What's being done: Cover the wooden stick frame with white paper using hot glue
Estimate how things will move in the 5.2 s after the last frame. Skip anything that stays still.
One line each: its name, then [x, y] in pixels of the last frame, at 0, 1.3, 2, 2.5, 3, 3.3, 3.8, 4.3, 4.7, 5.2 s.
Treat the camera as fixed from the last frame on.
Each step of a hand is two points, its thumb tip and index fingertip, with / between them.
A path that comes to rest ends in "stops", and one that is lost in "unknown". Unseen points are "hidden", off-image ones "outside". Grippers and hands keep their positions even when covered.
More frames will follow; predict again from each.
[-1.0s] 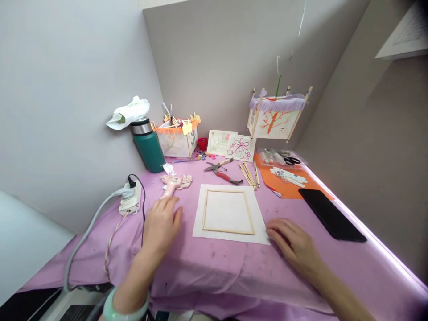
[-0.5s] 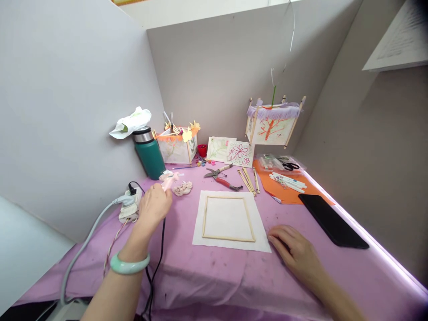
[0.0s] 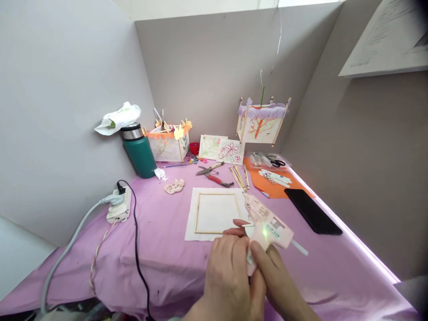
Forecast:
pink hot glue gun: [265, 230] [238, 239] [309, 243] [308, 243] [268, 244] [242, 244] [216, 232] [214, 233] [214, 232] [219, 232]
left hand: [256, 264]/[254, 241] [193, 243]/[197, 236] [273, 246]/[271, 246] [128, 269]/[132, 273] [117, 253]/[118, 256] [191, 239]/[194, 238] [191, 238]/[193, 242] stops
right hand: [250, 240]/[237, 230] [229, 245]/[223, 259] [294, 245]/[286, 243] [292, 245]/[287, 246] unknown

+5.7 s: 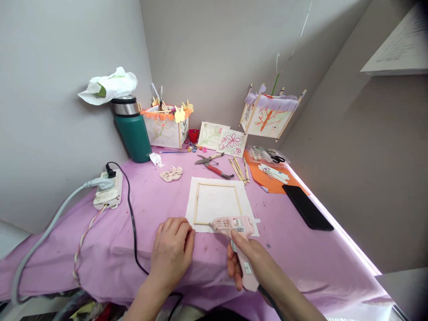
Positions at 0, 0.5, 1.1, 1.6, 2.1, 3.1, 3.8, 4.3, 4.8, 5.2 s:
pink hot glue gun: [237, 229] [247, 230] [260, 235] [273, 237] [279, 238] [233, 188] [169, 175] stops
left hand: [191, 231]/[192, 234] [192, 231]/[194, 233] [193, 230]/[193, 233] [193, 231]/[193, 233] [194, 231]/[193, 232] [236, 224]/[235, 219] [171, 188]/[164, 188] [214, 234]/[217, 223] stops
right hand: [230, 226]/[228, 257] [243, 227]/[239, 259] [256, 231]/[252, 261] [268, 232]/[265, 262] [274, 234]/[273, 264] [236, 192]/[212, 199] [253, 231]/[247, 233] [236, 231]/[235, 236] [234, 228]/[233, 233] [229, 229]/[229, 232]

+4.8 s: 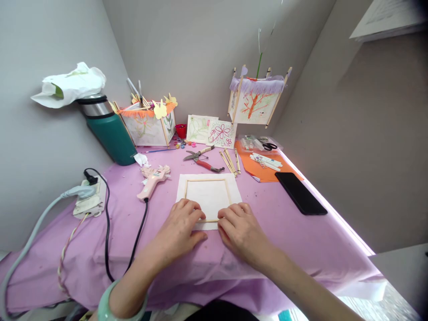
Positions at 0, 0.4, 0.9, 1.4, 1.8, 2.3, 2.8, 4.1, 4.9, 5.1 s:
left hand: [203, 233]/[206, 222] [201, 232]/[204, 221] [204, 229]/[206, 222] [204, 222]/[207, 221] [204, 221]/[208, 222] [204, 218]/[208, 218] [214, 244]/[218, 228] [224, 238]/[225, 220] stops
right hand: [222, 224]/[221, 229] [217, 225]/[217, 228] [219, 220]/[218, 224] [219, 219]/[219, 222] [217, 218]/[216, 222] [216, 213]/[216, 218] [217, 213]/[216, 219] [241, 214]/[241, 219] [232, 229]/[222, 222] [230, 229]/[221, 222]

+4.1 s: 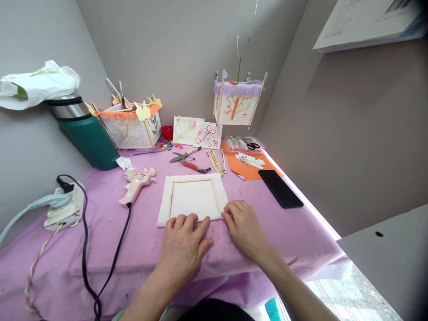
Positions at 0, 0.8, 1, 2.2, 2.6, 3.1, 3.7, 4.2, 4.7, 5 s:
left hand: [209, 237]/[210, 219] [209, 237]/[208, 220] [208, 240]/[207, 220] [190, 231]/[194, 220] [189, 230]/[191, 223] [193, 229]/[196, 223] [195, 241]/[196, 219] [192, 239]/[188, 212] [181, 210]/[182, 194] [182, 176]/[182, 178]
right hand: [225, 212]/[225, 217] [216, 228]/[207, 221] [215, 228]/[206, 222] [204, 224]/[197, 223] [212, 222]/[207, 222] [207, 226]/[200, 225] [189, 253]/[192, 218] [191, 250]/[194, 213] [215, 196]/[214, 188] [226, 172]/[219, 173]

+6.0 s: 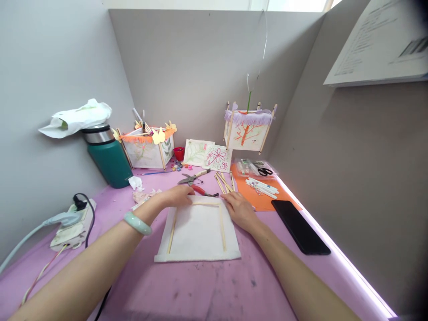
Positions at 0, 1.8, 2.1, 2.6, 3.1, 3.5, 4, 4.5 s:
white paper sheet: [197, 228] [211, 249] [210, 252] [206, 241] [205, 238] stops
square wooden stick frame: [197, 228] [211, 249] [210, 251] [206, 239] [205, 235] stops
left hand: [189, 201]/[194, 201] outside [193, 203]/[196, 202] [187, 205]/[189, 206] [166, 250]/[170, 249] [165, 271]/[171, 269] [168, 266]/[175, 265] [163, 271]/[171, 262]
right hand: [227, 201]/[221, 198] [243, 227]/[241, 219] [243, 227]/[239, 224] [234, 212]/[229, 206] [245, 248]/[244, 252] [239, 263]/[234, 262] [232, 267]/[225, 270] [250, 274]/[246, 279]

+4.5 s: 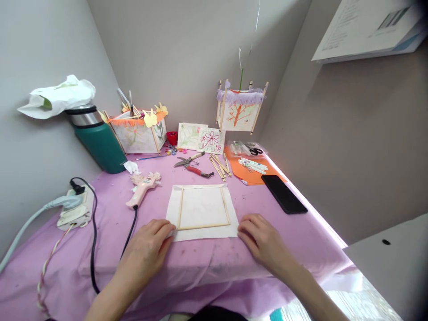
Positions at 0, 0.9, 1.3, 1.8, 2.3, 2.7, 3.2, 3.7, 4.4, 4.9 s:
pink hot glue gun: [142, 185] [123, 171] [238, 229] [204, 234] [196, 230] [194, 226] [194, 224] [193, 226] [195, 227] [198, 227]
left hand: [170, 236]/[176, 229] [114, 188]/[114, 187] [226, 275]/[224, 247] [172, 232]/[175, 231] stops
right hand: [244, 230]/[241, 234] [240, 234]/[240, 241] [218, 236]/[209, 225] [199, 233]/[191, 259] [191, 227]/[187, 258] [191, 220]/[188, 254] [190, 218]/[189, 252] [190, 221]/[189, 255] [190, 223]/[191, 258] [191, 224]/[194, 259]

